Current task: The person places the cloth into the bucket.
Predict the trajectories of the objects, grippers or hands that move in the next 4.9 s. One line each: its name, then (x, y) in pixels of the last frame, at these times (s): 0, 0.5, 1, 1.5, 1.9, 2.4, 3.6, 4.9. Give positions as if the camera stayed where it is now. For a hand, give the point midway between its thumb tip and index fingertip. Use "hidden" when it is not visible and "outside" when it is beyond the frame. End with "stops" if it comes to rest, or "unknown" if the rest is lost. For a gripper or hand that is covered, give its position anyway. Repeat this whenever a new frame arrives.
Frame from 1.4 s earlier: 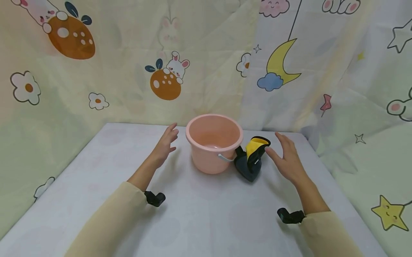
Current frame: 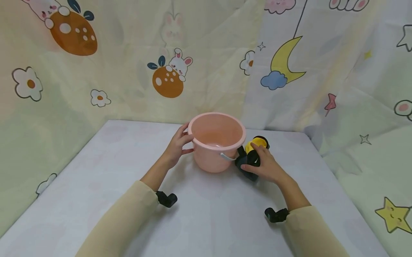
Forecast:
black and yellow cloth: (252, 157) (251, 156) (253, 155) (258, 152) (261, 150) (263, 146) (269, 129) (261, 113)
right hand: (249, 155) (248, 157) (251, 158) (260, 154) (265, 152) (268, 148) (275, 132) (266, 113)

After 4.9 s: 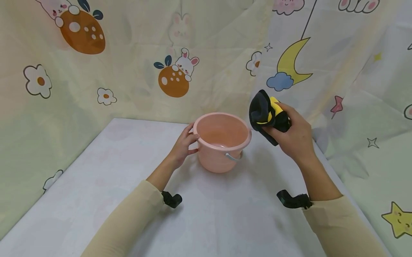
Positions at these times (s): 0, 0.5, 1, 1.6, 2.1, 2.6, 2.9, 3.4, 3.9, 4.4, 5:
black and yellow cloth: (268, 114) (258, 109) (245, 110) (235, 119) (229, 125) (226, 127) (225, 128) (222, 129) (219, 131) (217, 133) (216, 134)
right hand: (273, 114) (263, 110) (249, 111) (239, 119) (232, 125) (229, 127) (228, 127) (225, 127) (222, 129) (218, 131) (216, 133)

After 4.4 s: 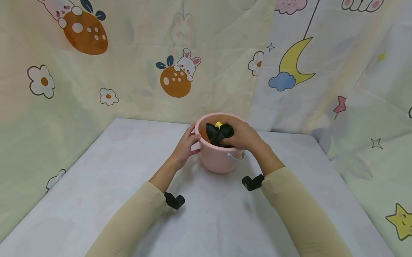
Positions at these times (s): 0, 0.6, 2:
right hand: (220, 131) (217, 133) (218, 140)

